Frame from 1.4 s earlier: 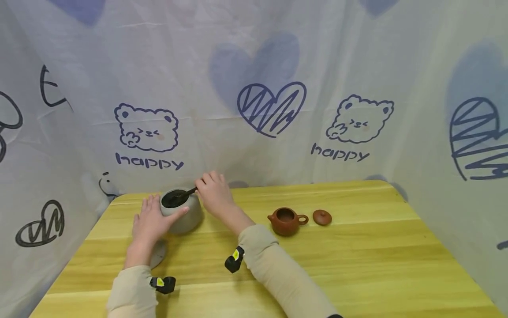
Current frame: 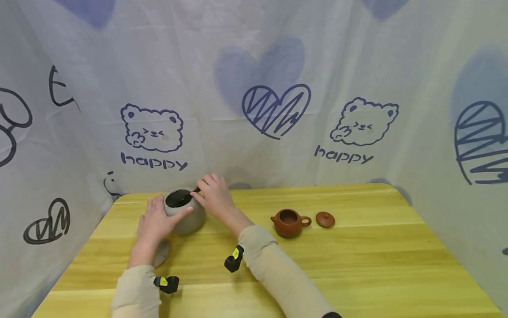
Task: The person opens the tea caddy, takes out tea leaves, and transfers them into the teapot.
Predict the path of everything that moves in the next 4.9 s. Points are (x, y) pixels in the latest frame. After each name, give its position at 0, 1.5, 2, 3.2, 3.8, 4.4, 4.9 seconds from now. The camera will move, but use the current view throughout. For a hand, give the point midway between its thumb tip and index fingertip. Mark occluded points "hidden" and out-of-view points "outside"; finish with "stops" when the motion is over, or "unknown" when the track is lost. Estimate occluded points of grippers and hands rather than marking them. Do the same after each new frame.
right hand: (196, 190) (192, 193) (194, 192) (197, 189) (204, 185) stops

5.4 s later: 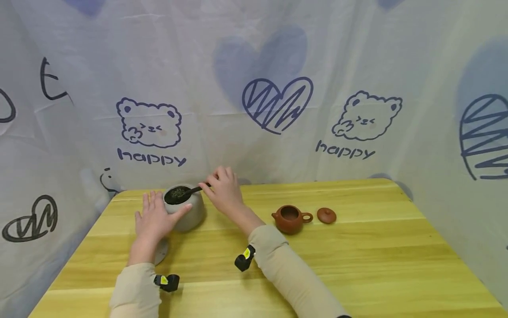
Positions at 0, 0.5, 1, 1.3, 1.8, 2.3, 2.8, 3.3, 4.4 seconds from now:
dark tea scoop: (197, 189) (198, 189) (199, 189) (199, 188) (200, 183) (210, 179) (230, 176) (250, 178) (297, 199)
scoopful of green tea leaves: (179, 193) (180, 192) (180, 192) (181, 191) (182, 188) (192, 182) (213, 178) (232, 180) (277, 198)
right hand: (205, 184) (207, 183) (207, 184) (209, 182) (211, 178) (222, 174) (243, 171) (263, 174) (308, 194)

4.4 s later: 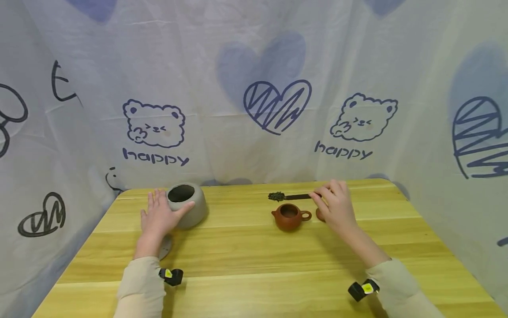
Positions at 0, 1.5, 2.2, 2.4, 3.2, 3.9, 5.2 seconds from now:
dark tea scoop: (295, 197) (309, 207) (307, 209) (307, 209) (308, 206) (300, 198) (230, 185)
scoopful of green tea leaves: (276, 196) (292, 208) (290, 211) stops
right hand: (306, 192) (318, 203) (313, 204) (314, 205) (317, 202) (309, 193) (241, 181)

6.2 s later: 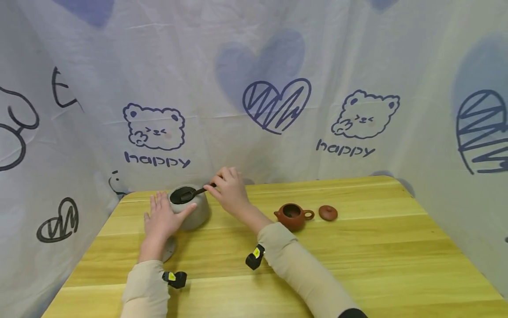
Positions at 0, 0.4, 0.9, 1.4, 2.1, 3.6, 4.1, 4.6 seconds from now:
right hand: (209, 186) (204, 187) (199, 190) (200, 188) (193, 188) (208, 182) (212, 182) (212, 184)

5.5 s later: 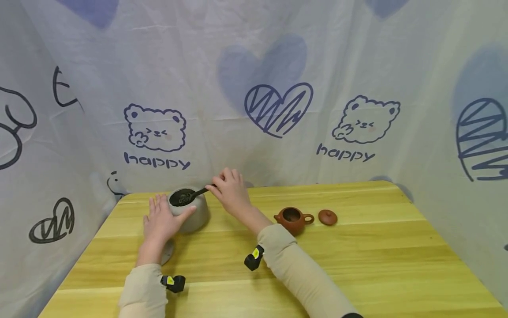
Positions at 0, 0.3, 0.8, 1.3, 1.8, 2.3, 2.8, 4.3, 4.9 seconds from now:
dark tea scoop: (202, 191) (203, 190) (215, 186) (241, 188) (275, 191) (310, 198) (316, 208) (314, 215) (317, 216)
scoopful of green tea leaves: (183, 198) (185, 197) (198, 189) (223, 190) (256, 191) (289, 197) (295, 208) (291, 216) (291, 217)
right hand: (212, 187) (214, 185) (229, 181) (257, 184) (290, 188) (323, 196) (325, 204) (327, 217) (331, 220)

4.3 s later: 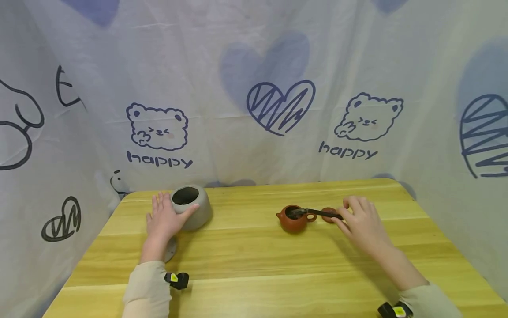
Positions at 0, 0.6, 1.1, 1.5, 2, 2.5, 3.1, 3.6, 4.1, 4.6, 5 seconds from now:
dark tea scoop: (317, 212) (321, 213) (341, 207) (360, 205) (369, 215) (365, 216) stops
right hand: (330, 214) (334, 217) (354, 217) (369, 217) (375, 224) (372, 225) (368, 230) (367, 216) (371, 208) (371, 195) (364, 191)

